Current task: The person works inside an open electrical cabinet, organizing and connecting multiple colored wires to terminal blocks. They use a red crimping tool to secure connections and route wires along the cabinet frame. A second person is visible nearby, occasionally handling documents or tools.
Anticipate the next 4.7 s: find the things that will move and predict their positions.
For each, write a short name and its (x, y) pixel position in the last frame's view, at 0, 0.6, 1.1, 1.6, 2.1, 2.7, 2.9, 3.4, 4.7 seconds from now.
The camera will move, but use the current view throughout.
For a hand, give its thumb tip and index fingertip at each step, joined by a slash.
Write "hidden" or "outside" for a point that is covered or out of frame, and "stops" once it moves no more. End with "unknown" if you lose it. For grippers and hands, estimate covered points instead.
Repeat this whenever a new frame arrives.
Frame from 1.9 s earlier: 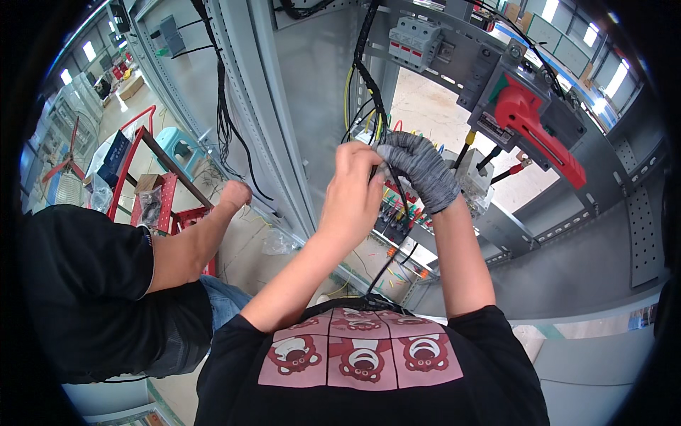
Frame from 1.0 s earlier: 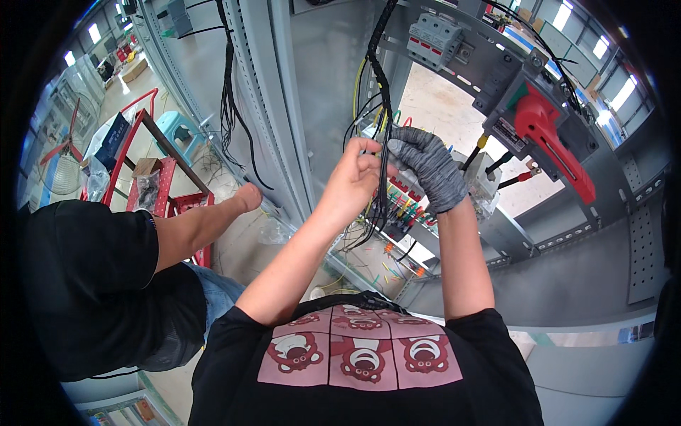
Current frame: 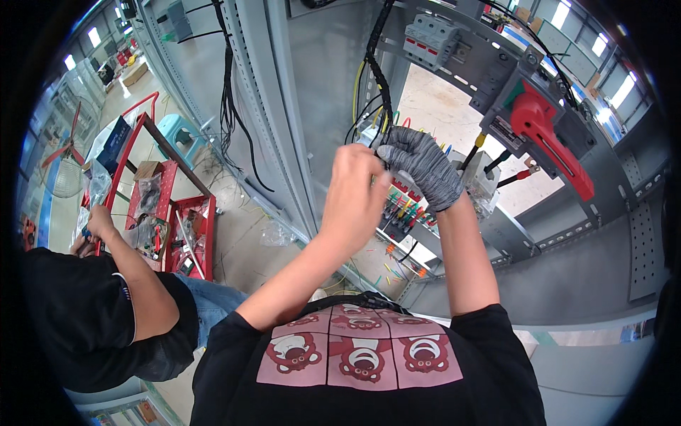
black and yellow wire bundle: (384, 136) (380, 141) (402, 134) (390, 134) (379, 138) (391, 133) (387, 135) (378, 132) (382, 152)
left hand: (382, 169)/(377, 167) (368, 174)/(362, 173) (393, 176)/(386, 187) (377, 177)/(380, 161) (387, 178)/(391, 183) (393, 181)/(410, 204) (382, 181)/(389, 177) (385, 168)/(395, 178) (373, 187)/(379, 172)
right hand: (381, 147)/(377, 146) (377, 148)/(377, 150) (388, 154)/(387, 152) (383, 157)/(379, 155) (378, 146)/(377, 155) (388, 148)/(380, 151) (387, 147)/(378, 151) (380, 145)/(379, 150) (380, 170)/(373, 159)

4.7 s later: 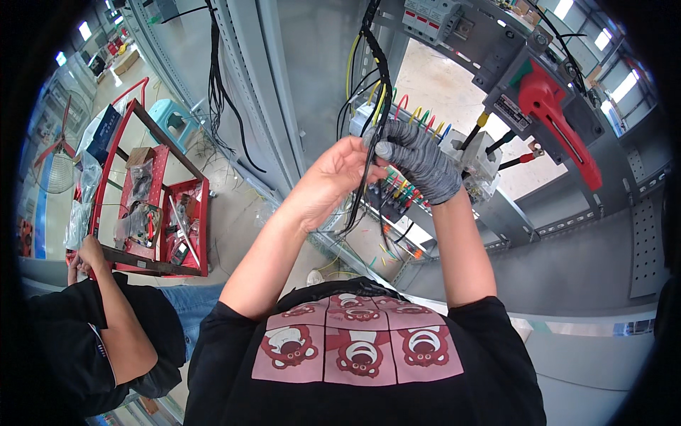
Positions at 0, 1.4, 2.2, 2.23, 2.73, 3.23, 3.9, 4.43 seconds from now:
black and yellow wire bundle: (379, 130) (387, 135) (389, 138) (389, 138) (390, 136) (399, 143) (404, 141) (400, 133)
left hand: (369, 167)/(375, 151) (365, 169)/(366, 165) (375, 181)/(379, 172) (376, 181)/(379, 173) (379, 187)/(370, 190) (394, 190)/(388, 187) (395, 189)/(401, 171) (397, 184)/(387, 182)
right hand: (376, 149)/(369, 137) (377, 159)/(372, 157) (382, 175)/(379, 176) (382, 175)/(379, 176) (382, 171)/(380, 173) (401, 173)/(394, 175) (406, 186)/(408, 176) (403, 175)/(399, 174)

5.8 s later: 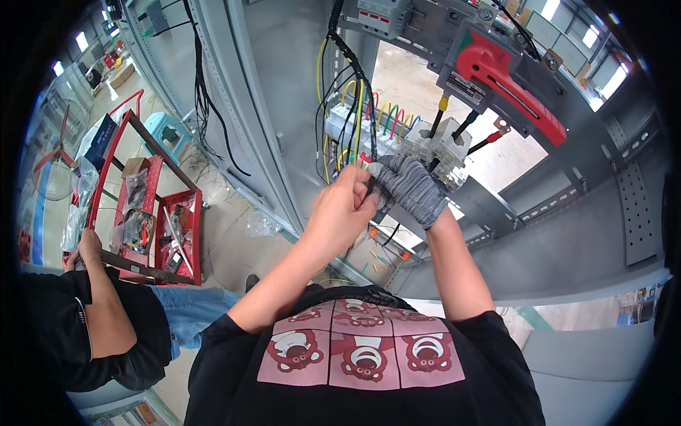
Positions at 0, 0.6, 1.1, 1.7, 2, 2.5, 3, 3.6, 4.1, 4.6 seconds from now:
black and yellow wire bundle: (369, 126) (379, 94) (414, 76) (419, 67) (429, 69) (428, 75) (431, 77) (376, 91) (368, 99) (404, 82)
left hand: (371, 194)/(366, 186) (379, 89)/(382, 91) (416, 77)/(424, 77) (421, 66)/(424, 84) (427, 65)/(427, 80) (429, 72)/(429, 79) (429, 68)/(428, 75) (371, 98)/(371, 104) (365, 107)/(363, 117) (402, 81)/(404, 93)
right hand: (372, 173)/(371, 176) (406, 167)/(407, 153) (420, 117)/(429, 91) (426, 92)/(433, 82) (430, 101)/(439, 84) (451, 133)/(456, 118) (476, 164)/(477, 155) (382, 88)/(382, 86) (365, 88)/(364, 93) (422, 103)/(428, 90)

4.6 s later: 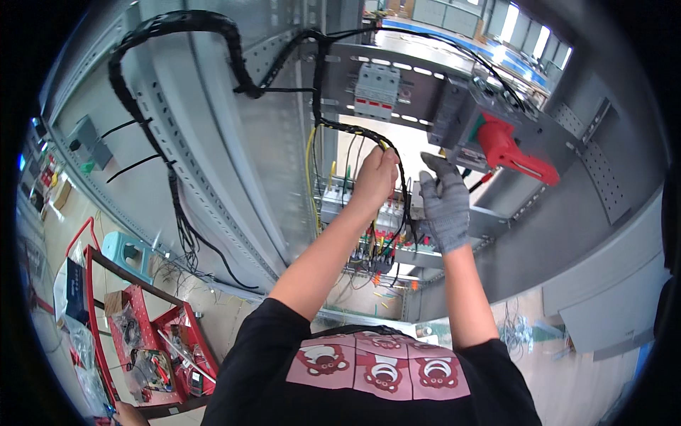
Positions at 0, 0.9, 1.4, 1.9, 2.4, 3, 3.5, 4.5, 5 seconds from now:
black and yellow wire bundle: (390, 152) (394, 138) (392, 143) (372, 175) (371, 183) (367, 249) (369, 227) (383, 220) (414, 204)
left hand: (389, 152)/(394, 164) (354, 134)/(350, 121) (349, 127)/(341, 117) (377, 191)/(364, 173) (372, 199)/(367, 174) (374, 263)/(374, 256) (367, 269)/(354, 259) (393, 260)/(392, 247) (400, 198)/(402, 210)
right hand: (423, 175)/(423, 159) (397, 141)/(391, 142) (395, 147)/(386, 143) (397, 197)/(396, 187) (388, 198)/(387, 185) (401, 206)/(392, 214) (380, 241)/(372, 239) (390, 253)/(388, 253) (445, 315)/(423, 301)

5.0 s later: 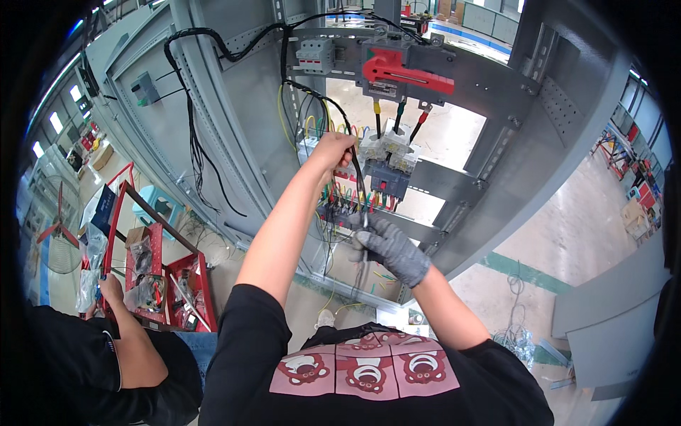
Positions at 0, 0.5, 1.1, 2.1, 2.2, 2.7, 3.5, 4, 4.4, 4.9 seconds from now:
black and yellow wire bundle: (349, 133) (341, 111) (332, 114) (324, 125) (328, 125) (340, 123) (338, 116) (319, 104) (317, 99) (331, 115)
left hand: (352, 138)/(353, 148) (347, 113)/(354, 120) (345, 114)/(350, 122) (315, 169)/(316, 165) (315, 171)/(316, 169) (279, 181)/(283, 187) (302, 194)/(308, 199) (292, 123)/(301, 125) (260, 119)/(268, 118) (255, 195)/(261, 200)
right hand: (360, 229)/(351, 221) (356, 122)/(347, 122) (350, 149)/(345, 149) (332, 144)/(321, 149) (341, 143)/(328, 147) (283, 174)/(282, 175) (358, 111)/(348, 114) (340, 160)/(339, 161) (384, 166)/(384, 164) (371, 152)/(364, 156)

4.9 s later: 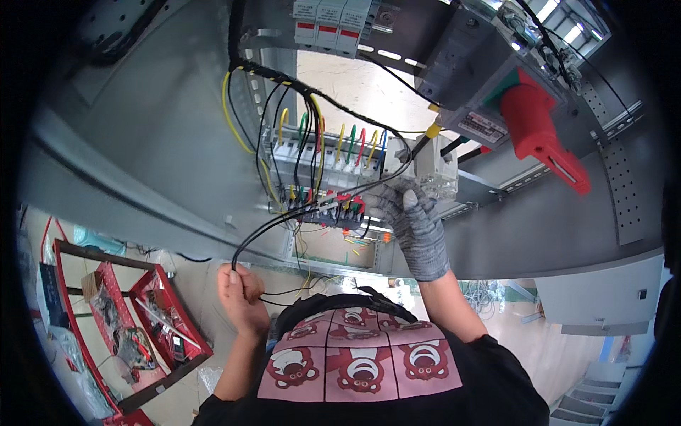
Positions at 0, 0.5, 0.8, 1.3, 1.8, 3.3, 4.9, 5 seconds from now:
black and yellow wire bundle: (330, 117) (329, 117) (320, 98) (299, 93) (309, 96) (334, 110) stops
left hand: (233, 270)/(244, 273) (257, 213)/(272, 211) (302, 107)/(316, 108) (277, 125)/(291, 130) (305, 146)/(307, 161) (341, 114)/(351, 118) (395, 99)/(393, 95) (395, 102)/(393, 98)
right hand: (409, 191)/(385, 181) (475, 175)/(463, 168) (470, 109)/(464, 99) (456, 72)/(453, 65) (450, 76)/(448, 68) (448, 88)/(446, 78) (468, 124)/(463, 124) (474, 126)/(469, 127)

